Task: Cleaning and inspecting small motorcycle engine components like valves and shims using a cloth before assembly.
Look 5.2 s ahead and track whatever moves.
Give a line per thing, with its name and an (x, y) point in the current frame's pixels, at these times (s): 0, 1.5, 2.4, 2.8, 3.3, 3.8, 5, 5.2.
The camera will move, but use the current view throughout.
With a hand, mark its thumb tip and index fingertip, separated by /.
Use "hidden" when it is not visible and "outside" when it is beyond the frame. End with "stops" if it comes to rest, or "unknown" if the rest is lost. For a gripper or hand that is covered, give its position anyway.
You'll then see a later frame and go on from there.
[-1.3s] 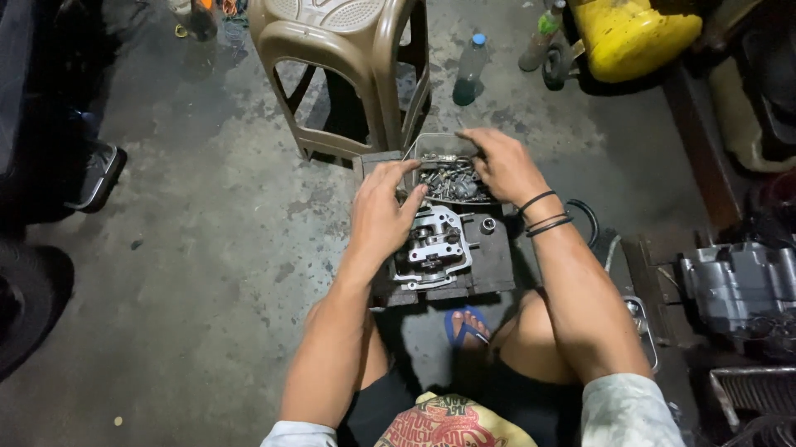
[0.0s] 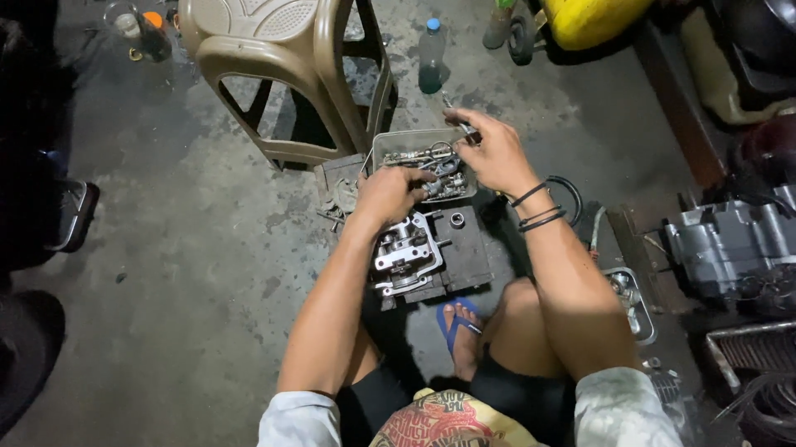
silver cam chain tensioner: hidden hidden hidden (414, 180) (426, 156) (410, 174) (401, 174) (401, 175)
thin metal scraper tool: (459, 119) (465, 124) (466, 116) (466, 116) (479, 101) (465, 109) (460, 121) (454, 125)
left hand: (428, 195)/(436, 182) (422, 200)/(417, 174) (420, 194)/(426, 178) (422, 195)/(424, 179) (422, 171)/(420, 137) (416, 192)/(408, 154) (407, 190)/(390, 159) (406, 187)/(380, 147)
right hand: (455, 148)/(449, 112) (465, 153)/(458, 118) (466, 147)/(458, 110) (464, 146)/(457, 109) (474, 131)/(472, 93) (461, 141)/(456, 104) (455, 149)/(450, 113) (450, 149)/(442, 115)

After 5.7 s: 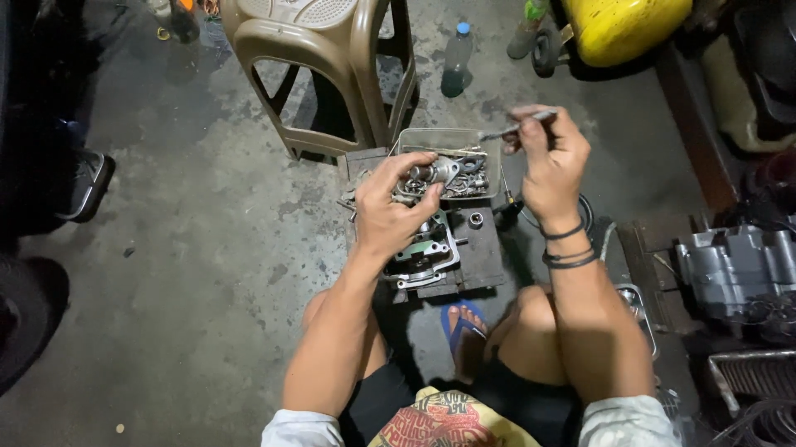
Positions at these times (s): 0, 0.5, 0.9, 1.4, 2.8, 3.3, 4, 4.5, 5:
silver cam chain tensioner: (435, 171) (442, 171) (442, 170) (445, 169) (481, 215) (515, 250) (515, 320) (518, 321) (515, 329)
thin metal scraper tool: (517, 125) (497, 153) (492, 152) (482, 147) hidden hidden hidden hidden hidden
small metal carburetor: hidden (634, 302) (634, 302) (634, 302) (634, 302) (634, 302) (666, 300) (655, 304) (715, 359)
left hand: (444, 183)/(432, 159) (442, 184)/(440, 167) (440, 181)/(441, 166) (443, 182)/(440, 164) (482, 221)/(478, 203) (516, 260)/(515, 243) (515, 329)/(518, 312) (516, 330)/(520, 313) (514, 337)/(519, 320)
right hand: (526, 116)/(515, 111) (492, 149)/(491, 151) (497, 149)/(490, 145) (482, 148)/(476, 144) unknown

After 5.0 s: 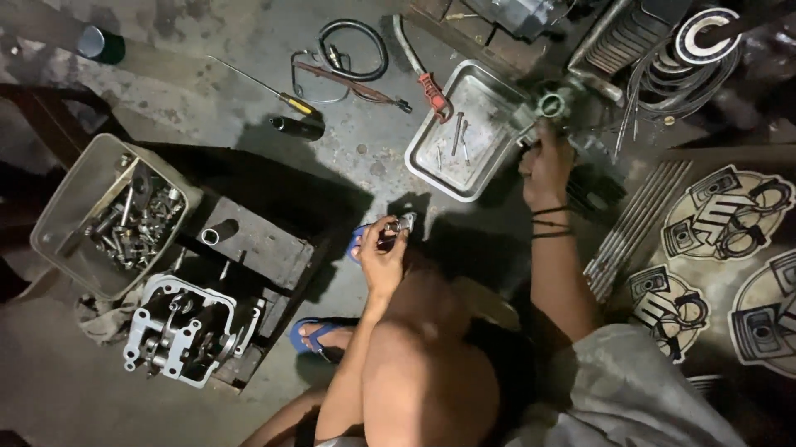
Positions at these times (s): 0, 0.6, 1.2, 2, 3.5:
silver cam chain tensioner: (398, 227) (392, 231) (393, 230) (391, 230) (339, 287)
thin metal scraper tool: hidden hidden hidden (432, 211) (393, 222)
small metal carburetor: (545, 109) (475, 149) (451, 158) stops
left hand: (404, 232)/(393, 218) (398, 237)/(385, 223) (398, 237)/(385, 225) (397, 239)/(384, 227) (340, 293)/(329, 283)
right hand: (539, 119)/(535, 138) (450, 162)/(475, 158) (443, 179)/(477, 157) (426, 216)/(428, 204) (384, 212)/(382, 222)

